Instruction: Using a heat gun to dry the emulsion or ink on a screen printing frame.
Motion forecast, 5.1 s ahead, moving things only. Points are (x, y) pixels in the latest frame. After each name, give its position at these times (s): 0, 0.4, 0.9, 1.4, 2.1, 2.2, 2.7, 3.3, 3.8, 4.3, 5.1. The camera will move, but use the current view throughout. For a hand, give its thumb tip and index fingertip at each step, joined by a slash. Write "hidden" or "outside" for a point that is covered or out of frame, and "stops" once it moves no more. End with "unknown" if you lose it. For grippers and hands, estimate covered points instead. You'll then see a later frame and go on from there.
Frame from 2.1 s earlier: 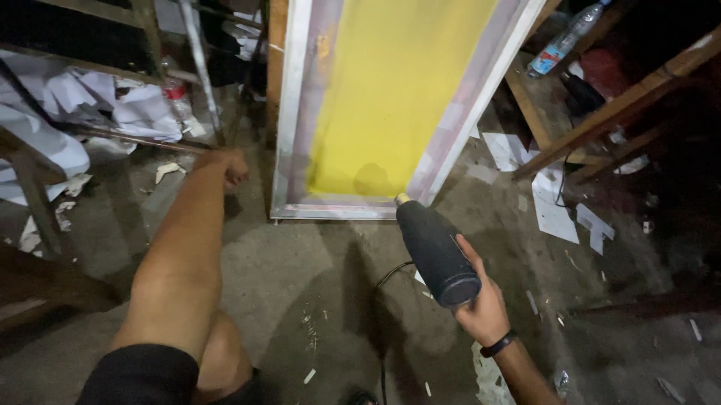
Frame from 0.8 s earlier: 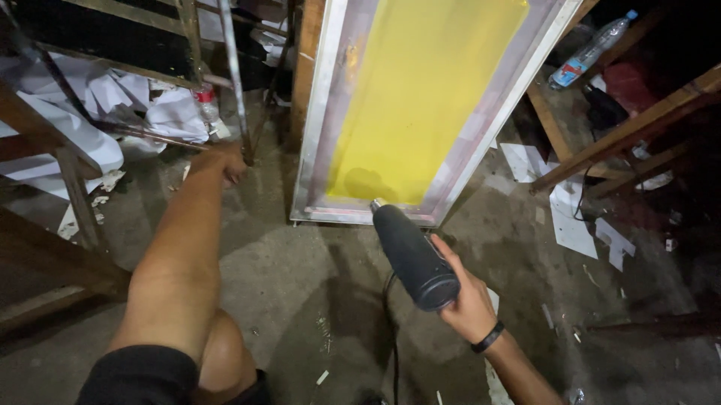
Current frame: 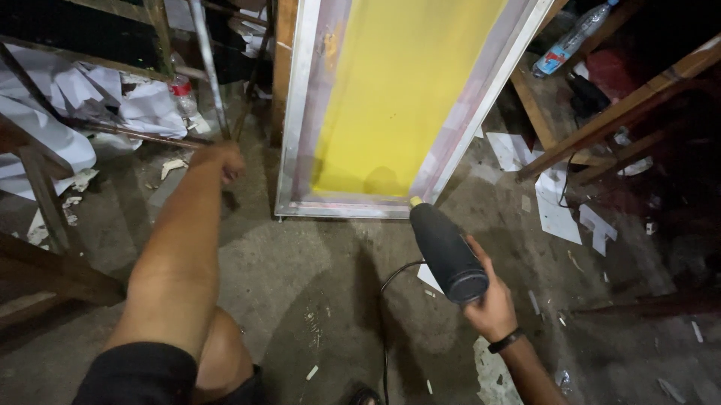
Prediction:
black heat gun: (448, 252) (447, 253) (406, 251) (376, 252) (406, 256) (412, 256) (434, 257) (450, 257) (418, 259) (379, 250) (375, 255)
left hand: (241, 173)/(239, 178) (242, 171)/(240, 178) (228, 176)/(225, 179) (216, 170)/(213, 174) (230, 172)/(230, 172) (230, 169)/(230, 172) (241, 172)/(240, 174) (246, 176)/(245, 178) (237, 171)/(235, 177) (211, 171)/(207, 171) (220, 167)/(215, 172)
right hand: (461, 285)/(473, 236) (461, 290)/(471, 240) (425, 281)/(428, 233) (395, 282)/(394, 231) (428, 286)/(426, 237) (429, 288)/(433, 238) (449, 293)/(455, 241) (470, 297)/(472, 244) (436, 291)/(438, 239) (396, 281)/(398, 229) (400, 285)/(392, 231)

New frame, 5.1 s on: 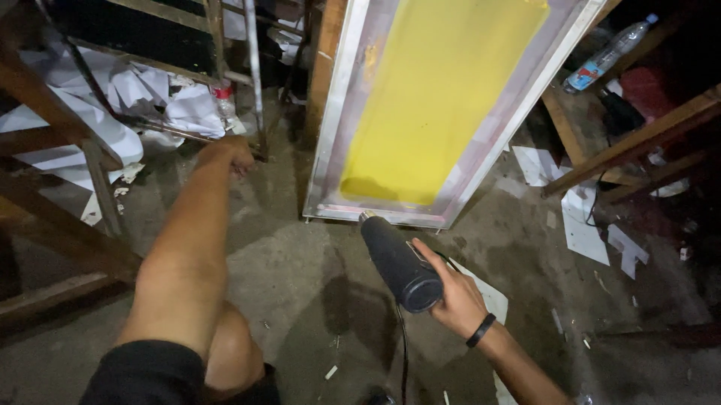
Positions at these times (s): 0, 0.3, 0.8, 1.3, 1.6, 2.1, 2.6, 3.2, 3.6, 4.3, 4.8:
black heat gun: (400, 262) (415, 263) (441, 266) (460, 269) (466, 269) (475, 273) (436, 265) (395, 259) (385, 264) (406, 268) (428, 272)
left hand: (253, 168)/(248, 172) (256, 171)/(252, 175) (263, 173)/(260, 176) (275, 170)/(273, 175) (278, 174)/(276, 177) (284, 177)/(279, 179) (259, 175)/(257, 180) (243, 172)/(237, 174) (246, 171)/(239, 176) (256, 171)/(250, 173) (263, 177)/(257, 180)
right hand: (423, 293)/(418, 239) (444, 297)/(434, 242) (460, 306)/(463, 248) (475, 304)/(482, 252) (482, 313)/(489, 261) (496, 314)/(497, 260) (453, 301)/(457, 247) (421, 290)/(411, 237) (409, 293)/(401, 242) (428, 298)/(424, 246) (457, 312)/(448, 253)

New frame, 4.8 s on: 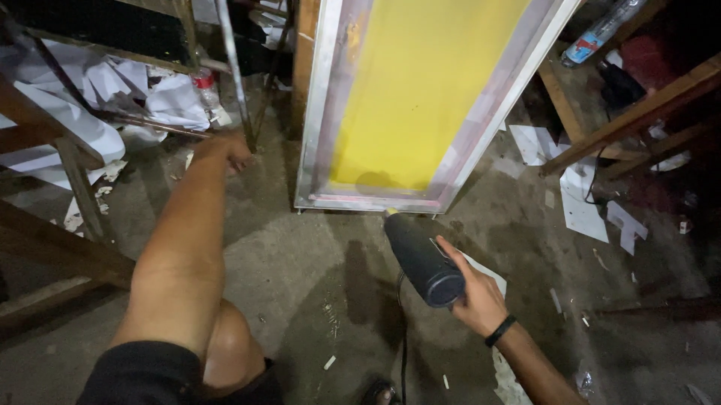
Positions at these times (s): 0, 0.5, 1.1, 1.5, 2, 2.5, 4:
black heat gun: (424, 259) (449, 258) (469, 255) (468, 257) (428, 257) (390, 252) (437, 259)
left hand: (252, 169)/(247, 172) (258, 162)/(256, 167) (264, 166)/(261, 170) (267, 165)/(263, 168) (248, 165)/(245, 165) (234, 164)/(228, 168) (246, 165)/(240, 172)
right hand: (454, 297)/(443, 238) (476, 298)/(466, 238) (496, 301)/(491, 246) (492, 300)/(489, 244) (445, 290)/(448, 238) (416, 279)/(406, 229) (463, 297)/(457, 242)

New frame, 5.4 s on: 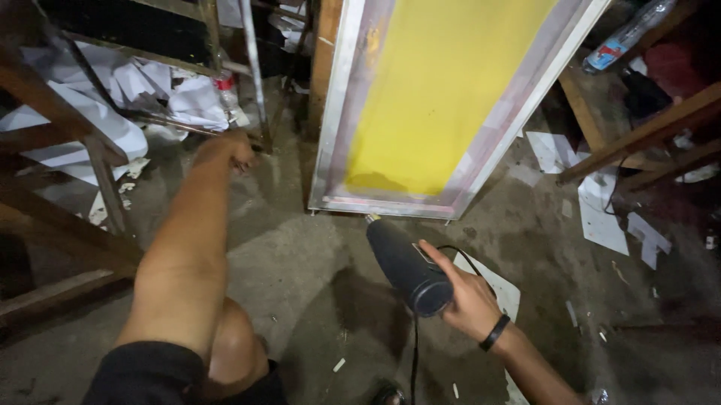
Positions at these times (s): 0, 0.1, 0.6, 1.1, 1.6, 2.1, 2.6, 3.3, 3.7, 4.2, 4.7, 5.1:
black heat gun: (409, 266) (400, 266) (413, 263) (463, 264) (489, 266) (462, 264) (413, 259) (421, 265) (455, 265) (485, 262) (510, 224) (518, 211)
left hand: (258, 165)/(250, 168) (253, 165)/(249, 170) (255, 166)/(248, 169) (261, 162)/(257, 171) (273, 168)/(270, 171) (269, 167)/(264, 173) (258, 160)/(250, 164) (261, 161)/(250, 164) (264, 161)/(257, 167) (268, 169)/(263, 172) (245, 163)/(240, 166) (234, 166)/(224, 168)
right hand: (438, 293)/(424, 242) (424, 295)/(416, 241) (457, 297)/(426, 239) (488, 307)/(482, 246) (509, 308)/(514, 260) (476, 299)/(486, 246) (437, 292)/(434, 236) (451, 300)/(440, 242) (478, 302)/(479, 245) (498, 301)/(511, 245) (496, 261)/(538, 216) (503, 246)/(551, 205)

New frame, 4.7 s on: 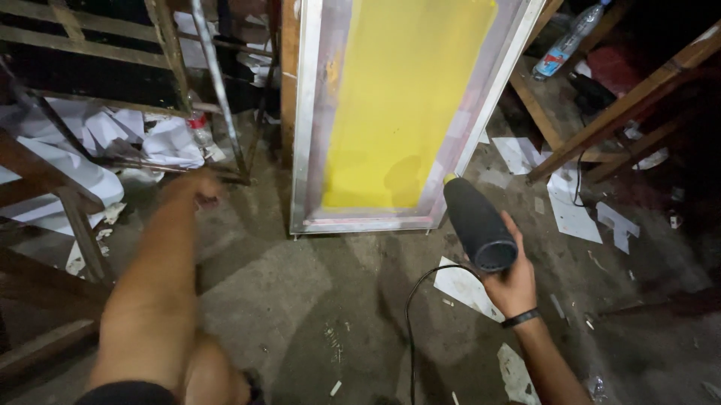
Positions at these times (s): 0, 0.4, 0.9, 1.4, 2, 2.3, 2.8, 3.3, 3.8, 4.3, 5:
black heat gun: (479, 224) (483, 211) (508, 176) (552, 120) (563, 80) (587, 94) (521, 74) (563, 88) (591, 94) (539, 83) (488, 78)
left hand: (224, 196)/(219, 200) (213, 200)/(203, 203) (221, 197)/(216, 200) (228, 192)/(226, 195) (234, 187)/(229, 187) (203, 202)/(206, 198) (234, 185)/(225, 191) (236, 194)/(224, 193) (233, 181)/(226, 191) (233, 193)/(223, 196) (210, 184)/(207, 194)
right hand: (471, 260)/(503, 213) (475, 245)/(512, 202) (473, 205)/(528, 177) (515, 148)/(562, 119) (528, 104)/(551, 95) (548, 113)/(575, 103) (485, 111)/(501, 105) (527, 115)/(542, 111) (552, 116)/(569, 113) (505, 114)/(520, 105) (462, 120)/(478, 110)

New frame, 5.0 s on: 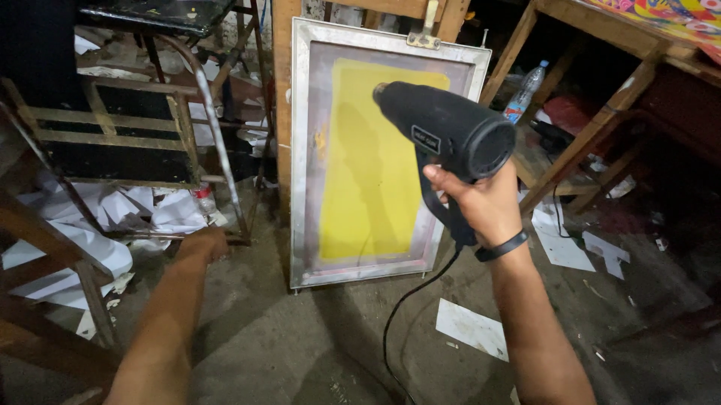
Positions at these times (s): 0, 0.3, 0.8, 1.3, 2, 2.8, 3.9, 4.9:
black heat gun: (443, 136) (482, 135) (519, 137) (523, 138) (484, 130) (525, 138) (488, 133) (515, 143)
left hand: (213, 248)/(210, 257) (231, 255)/(219, 260) (238, 251)/(224, 257) (239, 250)/(227, 250) (231, 243)/(218, 254) (240, 238)/(236, 252) (224, 253)/(213, 259) (239, 252)/(234, 259)
right hand: (428, 170)/(440, 161) (461, 162)/(472, 156) (494, 161)/(507, 156) (498, 161)/(511, 155) (461, 160)/(475, 151) (500, 158)/(518, 152) (465, 161)/(479, 153) (489, 167)/(508, 159)

